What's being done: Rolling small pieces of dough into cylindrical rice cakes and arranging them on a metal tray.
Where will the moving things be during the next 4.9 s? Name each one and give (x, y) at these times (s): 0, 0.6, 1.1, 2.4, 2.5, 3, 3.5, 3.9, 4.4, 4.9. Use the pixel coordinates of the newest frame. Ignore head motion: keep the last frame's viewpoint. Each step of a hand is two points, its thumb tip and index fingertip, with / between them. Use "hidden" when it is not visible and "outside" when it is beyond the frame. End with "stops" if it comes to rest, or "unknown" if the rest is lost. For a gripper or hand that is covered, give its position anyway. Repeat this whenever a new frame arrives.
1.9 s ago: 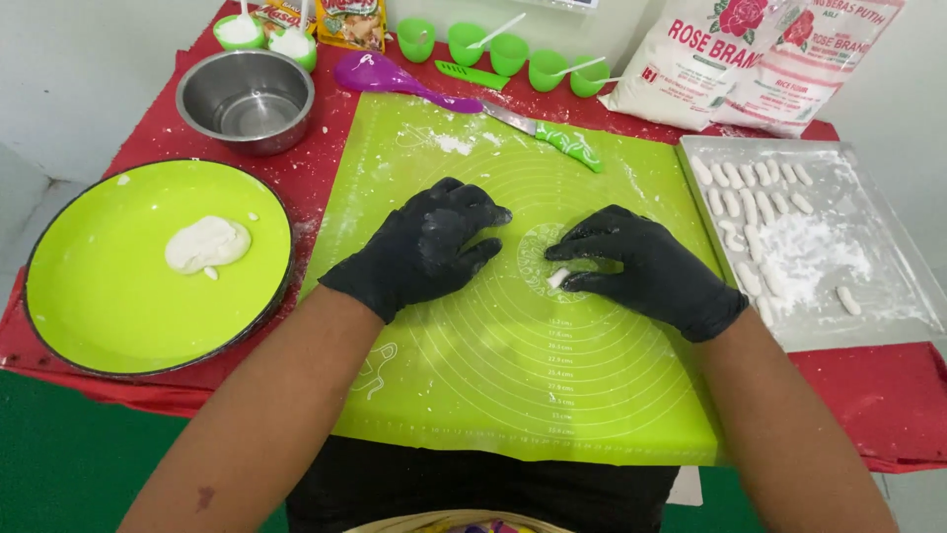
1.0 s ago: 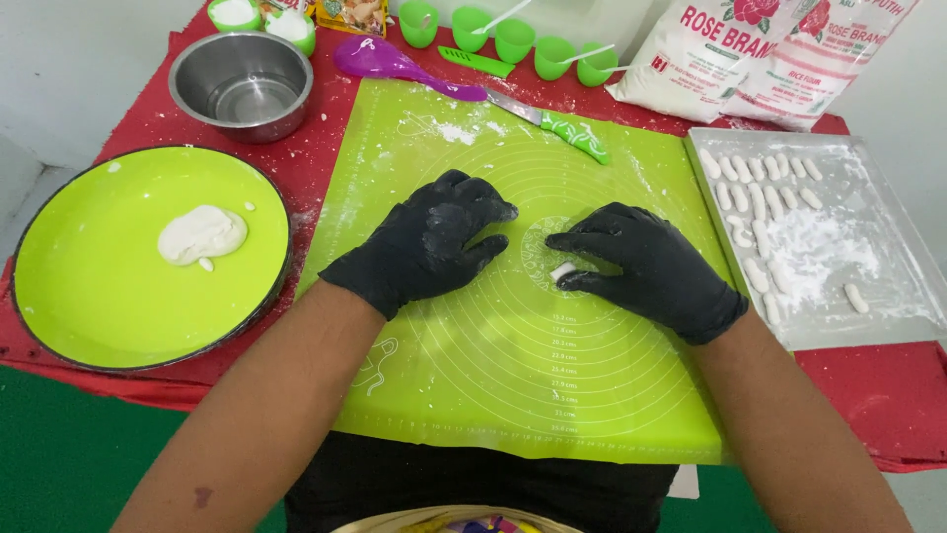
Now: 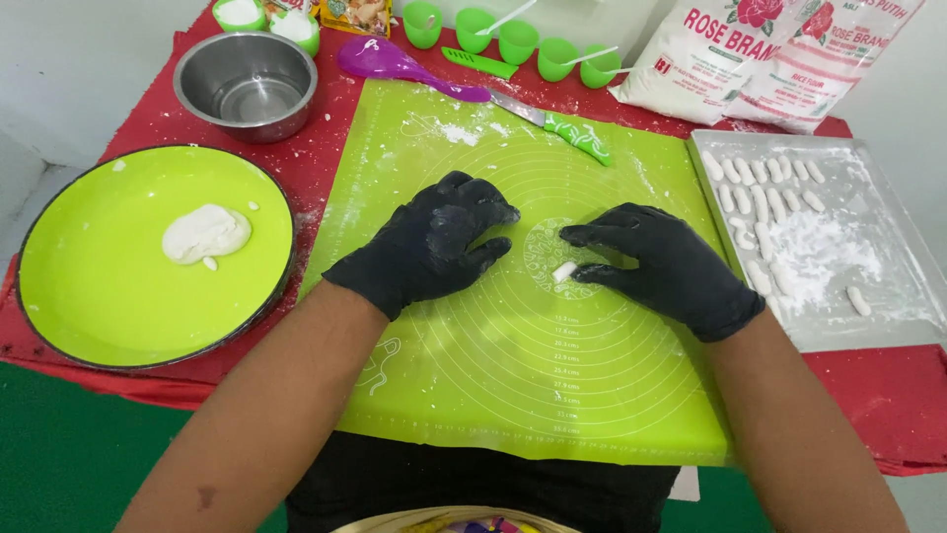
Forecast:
right hand: (572, 273)/(562, 234) (562, 273)/(554, 236) (567, 275)/(559, 235) (587, 268)/(554, 259) (588, 269)/(557, 263) (596, 265)/(569, 261) (570, 286)/(555, 270) (566, 286)/(554, 268) (569, 289)/(565, 270) (569, 286)/(566, 272)

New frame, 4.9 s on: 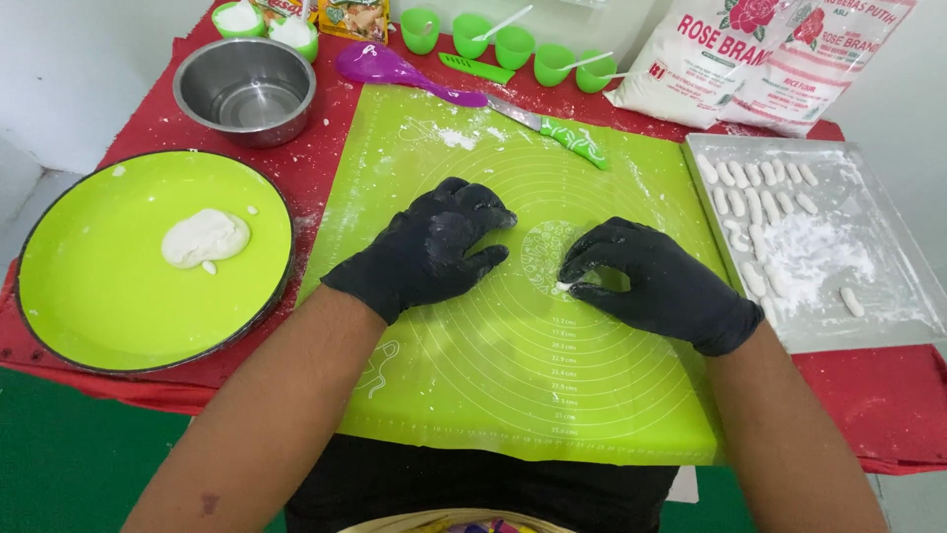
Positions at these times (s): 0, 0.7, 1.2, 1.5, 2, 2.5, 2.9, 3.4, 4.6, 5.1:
small white dough piece: (565, 284) (579, 267) (589, 259) (605, 241) (599, 236) (592, 235) (590, 241) (587, 248) (583, 223) (552, 222)
left hand: (503, 249)/(507, 229) (503, 250)/(506, 230) (503, 250)/(505, 230) (503, 252)/(507, 230) (515, 245)/(518, 226) (519, 246)/(522, 230) (515, 247)/(519, 235) (514, 247)/(519, 236) (529, 179)/(548, 153) (464, 104)/(505, 78)
right hand: (566, 288)/(563, 274) (584, 274)/(576, 260) (590, 256)/(582, 239) (592, 255)/(594, 218) (582, 252)/(582, 229) (574, 243)/(560, 229) (582, 247)/(571, 235) (569, 266)/(575, 242) (563, 242)/(562, 216) (582, 151)/(566, 58)

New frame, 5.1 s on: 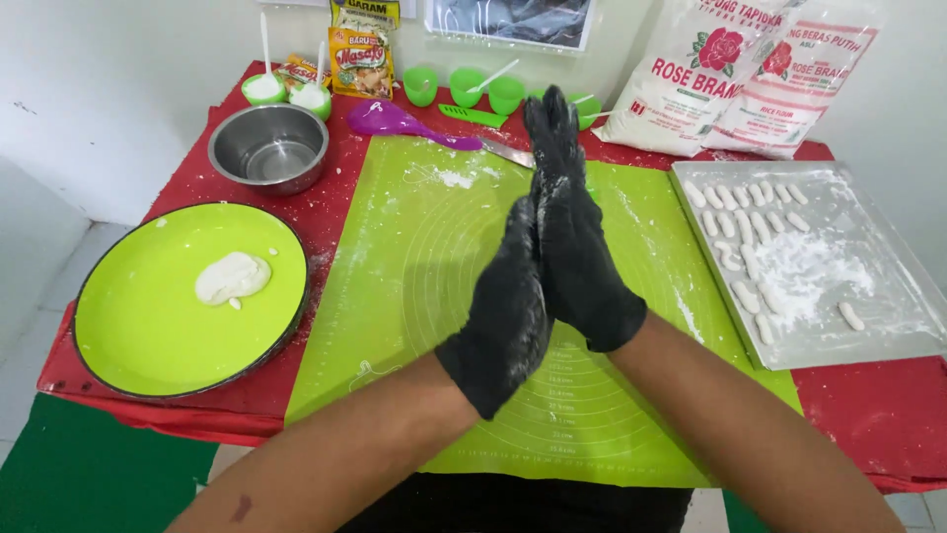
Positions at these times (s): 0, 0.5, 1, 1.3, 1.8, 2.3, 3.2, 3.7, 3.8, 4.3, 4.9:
small white dough piece: (537, 251) (502, 251) (482, 261) (484, 254) (487, 242) (490, 228) hidden hidden hidden (316, 93) hidden
left hand: (454, 152)/(491, 127) (401, 159)/(421, 120) (434, 179)/(479, 150) (436, 189)/(481, 155) (410, 178)/(456, 136) (368, 165)/(403, 117) (505, 235)/(498, 230) (497, 240)/(489, 233) (504, 239)/(496, 230) (535, 236)/(527, 223) (446, 164)/(500, 153)
right hand: (546, 190)/(532, 112) (484, 269)/(484, 236) (486, 279)/(469, 232) (448, 262)/(435, 166) (464, 220)/(459, 148) (481, 246)/(480, 205) (290, 128)/(287, 130) (313, 154)/(296, 149) (306, 164)/(299, 152) (313, 98)/(301, 77) (476, 228)/(473, 205)

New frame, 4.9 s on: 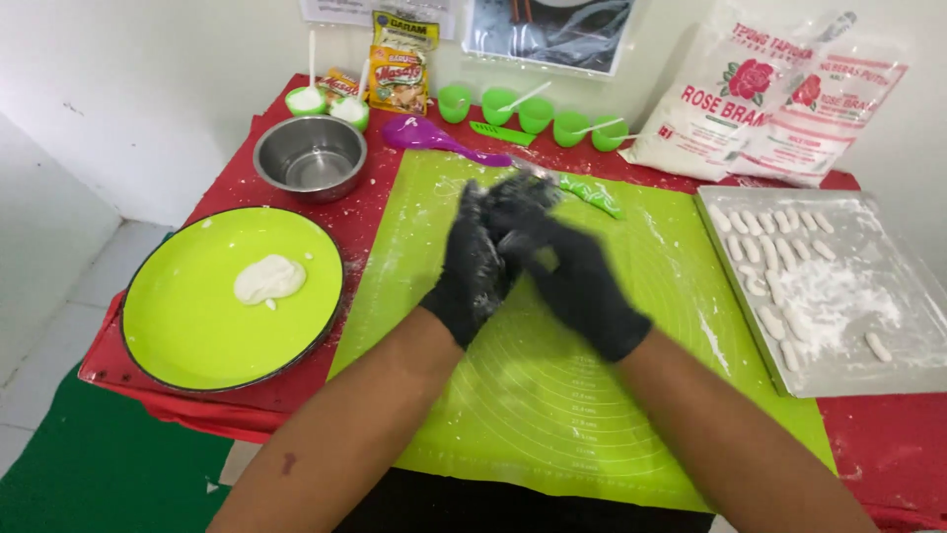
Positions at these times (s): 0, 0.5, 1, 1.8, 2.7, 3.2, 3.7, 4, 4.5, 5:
small white dough piece: hidden hidden (555, 242) (555, 215) (515, 243) (509, 246) (503, 250) (499, 252) (578, 201) hidden
left hand: (474, 176)/(527, 167) (485, 206)/(474, 166) (446, 175)/(459, 148) (561, 229)/(549, 206) (491, 170)/(539, 168) (444, 188)/(494, 153) (415, 180)/(455, 152) (417, 161)/(439, 128) (552, 201)/(546, 184) (568, 222)/(550, 199)
right hand: (504, 239)/(501, 216) (495, 244)/(484, 200) (532, 227)/(517, 222) (544, 229)/(534, 185) (510, 247)/(504, 207) (484, 290)/(461, 216) (470, 268)/(455, 216) (483, 263)/(482, 237) (560, 206)/(568, 182) (558, 220)/(557, 199)

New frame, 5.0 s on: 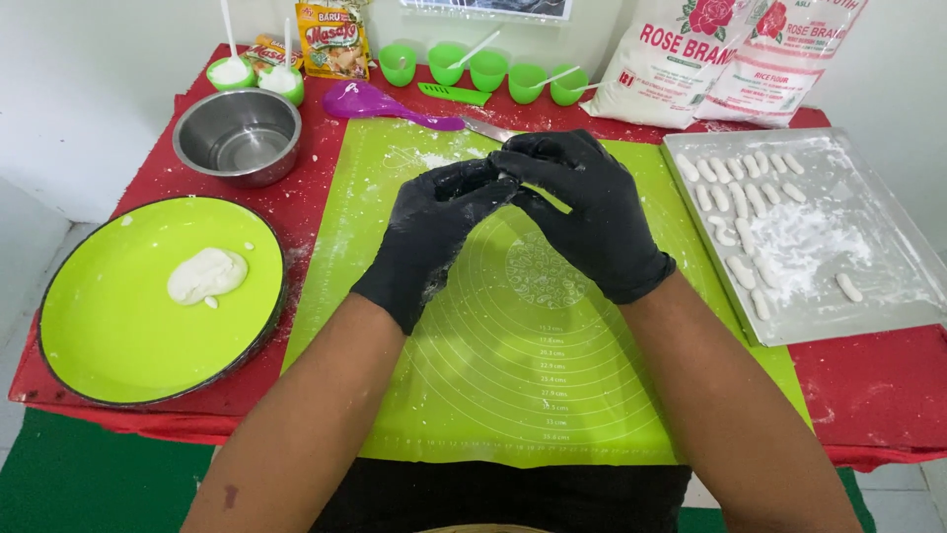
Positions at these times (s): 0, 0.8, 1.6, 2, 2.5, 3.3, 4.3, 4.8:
small white dough piece: hidden hidden (521, 258) (536, 272) (556, 290) hidden hidden (811, 272)
left hand: (520, 185)/(501, 161) (519, 188)/(506, 158) (390, 131)/(417, 154) (425, 141)/(426, 126) (430, 147)/(434, 119) (447, 156)/(446, 125) (535, 239)/(553, 218) (537, 241)/(556, 220)
right hand: (507, 183)/(503, 160) (503, 191)/(507, 161) (522, 235)/(525, 218) (491, 263)/(480, 213) (589, 355)/(564, 293) (607, 325)/(586, 312) (722, 287)/(736, 293) (796, 287)/(793, 263)

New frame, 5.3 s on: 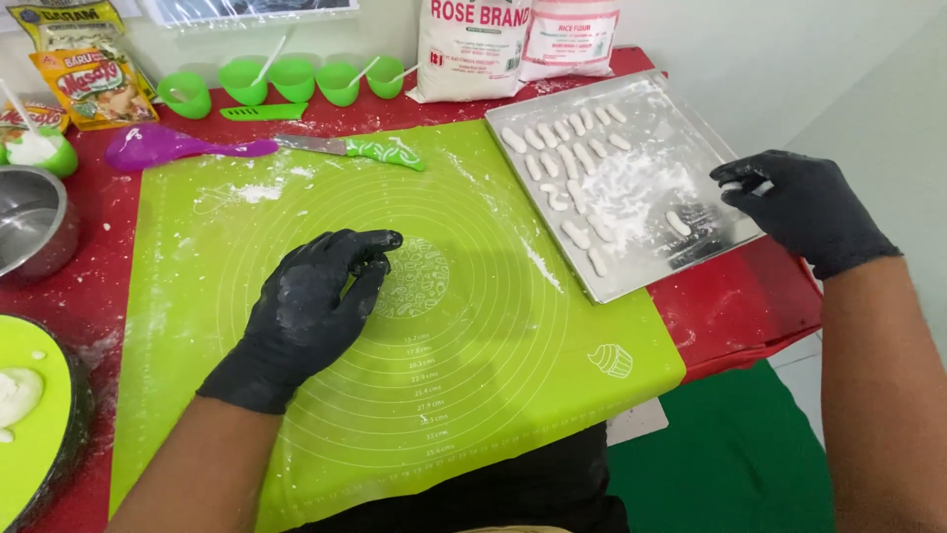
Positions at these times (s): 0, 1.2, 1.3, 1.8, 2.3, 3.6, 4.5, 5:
small white dough piece: (762, 188) (721, 209) (721, 209) (721, 209) (721, 209) (560, 336) (570, 321) (562, 310)
square metal tray: (629, 181) (628, 180) (633, 185) (620, 220) (441, 314) (416, 325) stops
left hand: (377, 268)/(393, 240) (386, 278)/(400, 251) (385, 279)/(399, 252) (287, 209)/(294, 172) (227, 336)/(207, 263) (303, 393)/(267, 322) stops
right hand: (731, 196)/(719, 176) (742, 179)/(740, 178) (752, 175)/(748, 180) (758, 225)/(758, 213) (591, 280)/(575, 293) (538, 377)/(510, 304) (563, 346)/(542, 328) (571, 347)/(541, 305)

